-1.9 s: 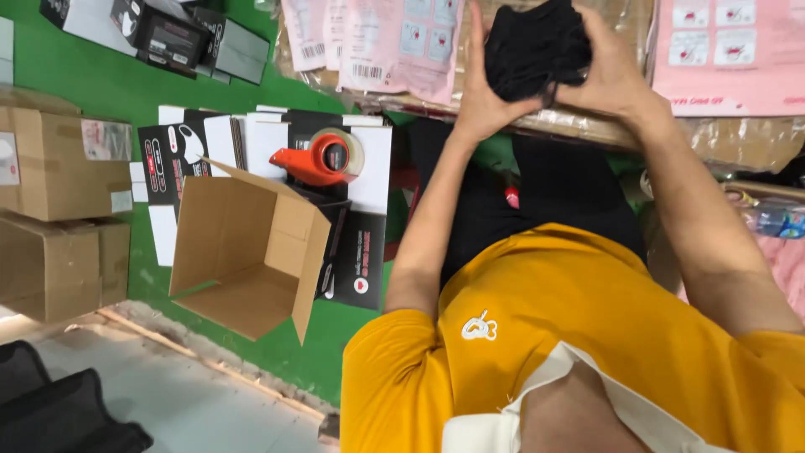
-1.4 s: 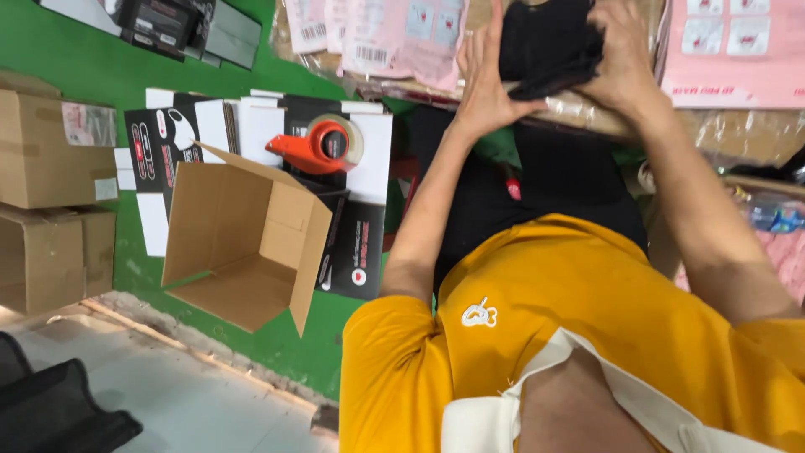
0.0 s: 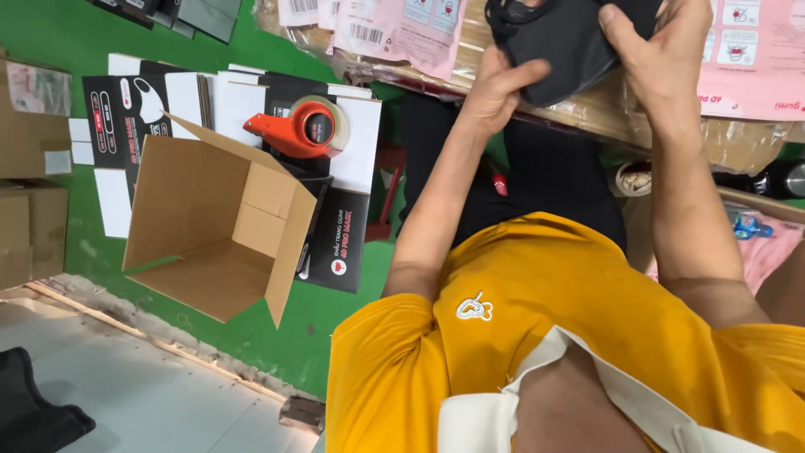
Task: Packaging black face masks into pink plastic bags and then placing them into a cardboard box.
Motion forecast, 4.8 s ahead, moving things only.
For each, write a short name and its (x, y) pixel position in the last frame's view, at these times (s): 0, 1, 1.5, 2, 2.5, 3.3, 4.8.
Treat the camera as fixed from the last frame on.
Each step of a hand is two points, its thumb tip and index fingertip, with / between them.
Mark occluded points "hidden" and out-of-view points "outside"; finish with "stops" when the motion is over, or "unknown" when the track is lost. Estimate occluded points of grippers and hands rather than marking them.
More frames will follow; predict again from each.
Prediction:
stack of black face masks: (572, 40) (595, 98) outside outside (761, 64) hidden hidden
pink plastic bag: (752, 57) (752, 57) (776, 46) outside (743, 54) (700, 22) outside
left hand: (533, 65)/(533, 25) (569, 96)/(608, 70) (744, 87)/(769, 68) outside (760, 97)/outside outside (563, 29)/outside
right hand: (611, 16)/outside (615, 73)/(635, 40) outside outside (741, 93)/(758, 53) outside/(756, 17) (581, 58)/outside

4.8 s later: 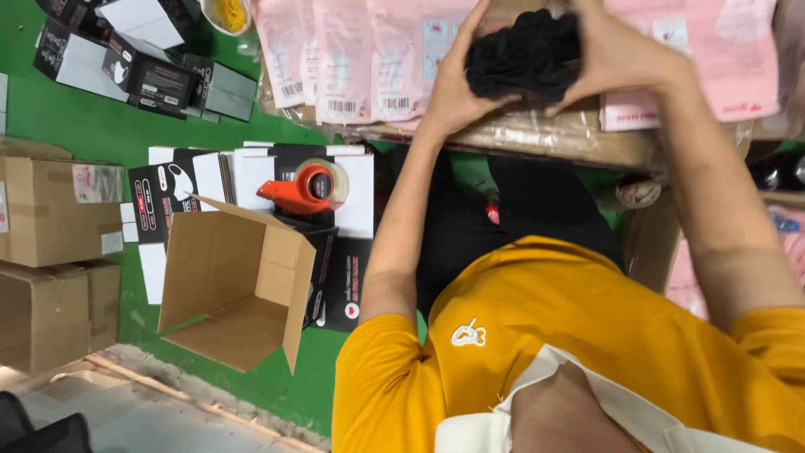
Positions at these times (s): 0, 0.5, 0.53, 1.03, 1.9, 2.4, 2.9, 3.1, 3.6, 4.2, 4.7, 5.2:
stack of black face masks: (526, 57) (530, 40) (527, 33) (578, 79) (547, 84) (510, 64) (563, 129) (735, 111) outside (734, 95) hidden hidden
pink plastic bag: (698, 60) (698, 60) (698, 60) (698, 60) (698, 60) (698, 60) (698, 60) (698, 60) (679, 61) (710, 85) (674, 107) (663, 95)
left hand: (520, 94)/(485, 0) (518, 69)/outside (515, 68)/outside (545, 106)/(489, 22) (430, 77)/(490, 35) (500, 94)/(481, 66) (533, 129)/(572, 93) (643, 76)/(649, 61) (708, 93)/(719, 84) (699, 115)/(728, 41) (674, 112)/(685, 63) (683, 84)/(677, 65)

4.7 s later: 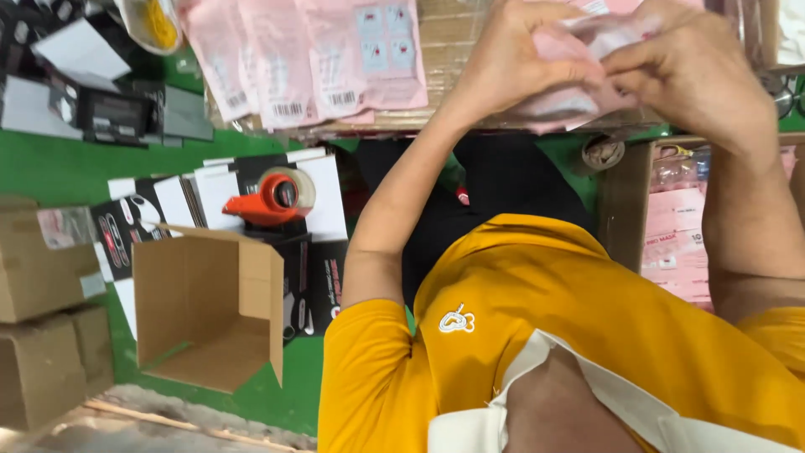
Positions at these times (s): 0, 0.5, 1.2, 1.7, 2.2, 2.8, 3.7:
pink plastic bag: (585, 69) (555, 71) (463, 37) (374, 27) (381, 44) stops
stack of black face masks: hidden hidden hidden hidden outside (650, 15) (562, 28)
left hand: (591, 75)/(591, 23) (592, 45)/(584, 26) outside (427, 58)/(402, 19) (505, 17)/outside (627, 61)/outside (424, 69)/(428, 29)
right hand: (616, 85)/(608, 64) (608, 41)/(602, 31) (513, 10)/(519, 18) unknown

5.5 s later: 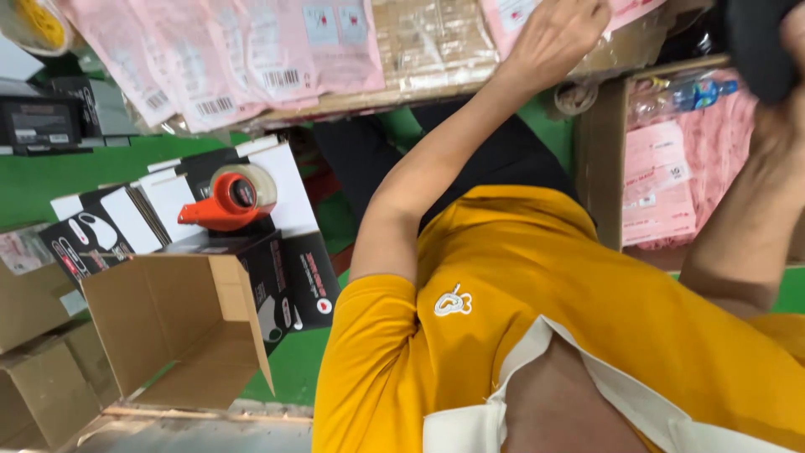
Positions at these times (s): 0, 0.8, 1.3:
stack of black face masks: (765, 44) outside outside
pink plastic bag: (553, 18) (580, 30) outside
left hand: (579, 21)/(592, 6) outside (595, 25)/outside
right hand: (747, 82)/(790, 35) outside (644, 3)/outside

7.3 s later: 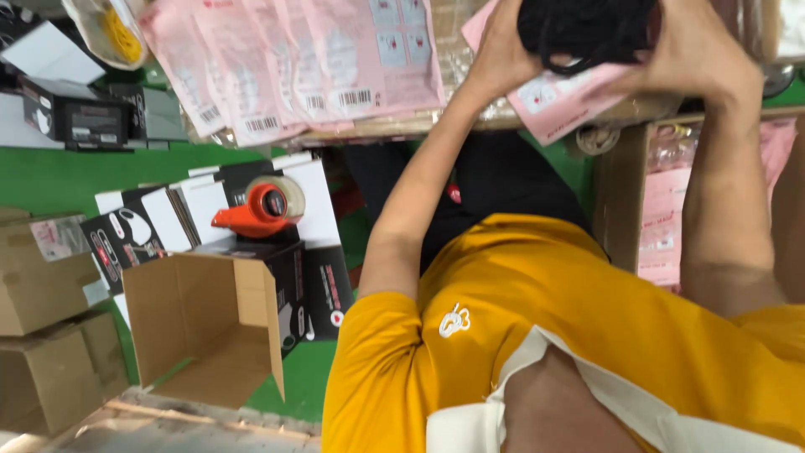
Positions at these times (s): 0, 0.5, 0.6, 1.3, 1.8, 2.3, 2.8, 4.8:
stack of black face masks: (586, 31) (607, 36) (607, 32) outside outside outside outside hidden
pink plastic bag: (560, 91) (560, 91) (560, 91) outside outside outside outside (376, 31)
left hand: (573, 56)/outside (576, 64)/outside (575, 60)/(579, 4) (585, 66)/(593, 50) outside outside outside (467, 24)/(462, 8)

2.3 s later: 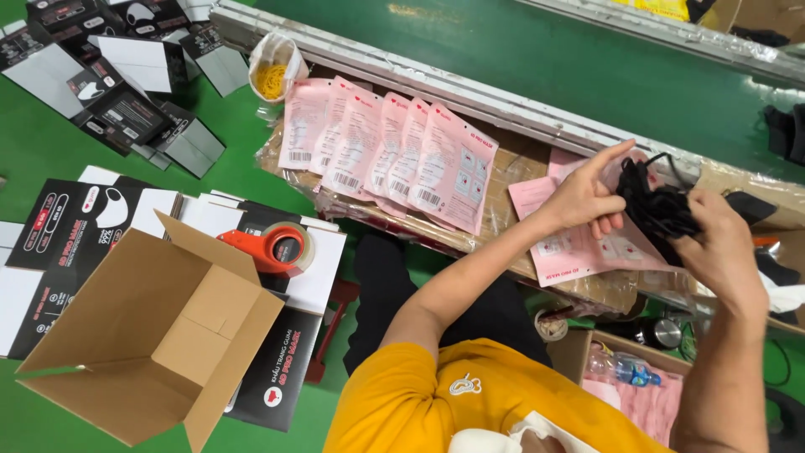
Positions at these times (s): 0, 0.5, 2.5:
pink plastic bag: (616, 201) (616, 202) (453, 177)
left hand: (620, 203)/(632, 142) (633, 224)/(651, 156) (509, 203)/(510, 192)
right hand: (676, 232)/(673, 210) (651, 239)/(653, 211) (572, 211)/(563, 221)

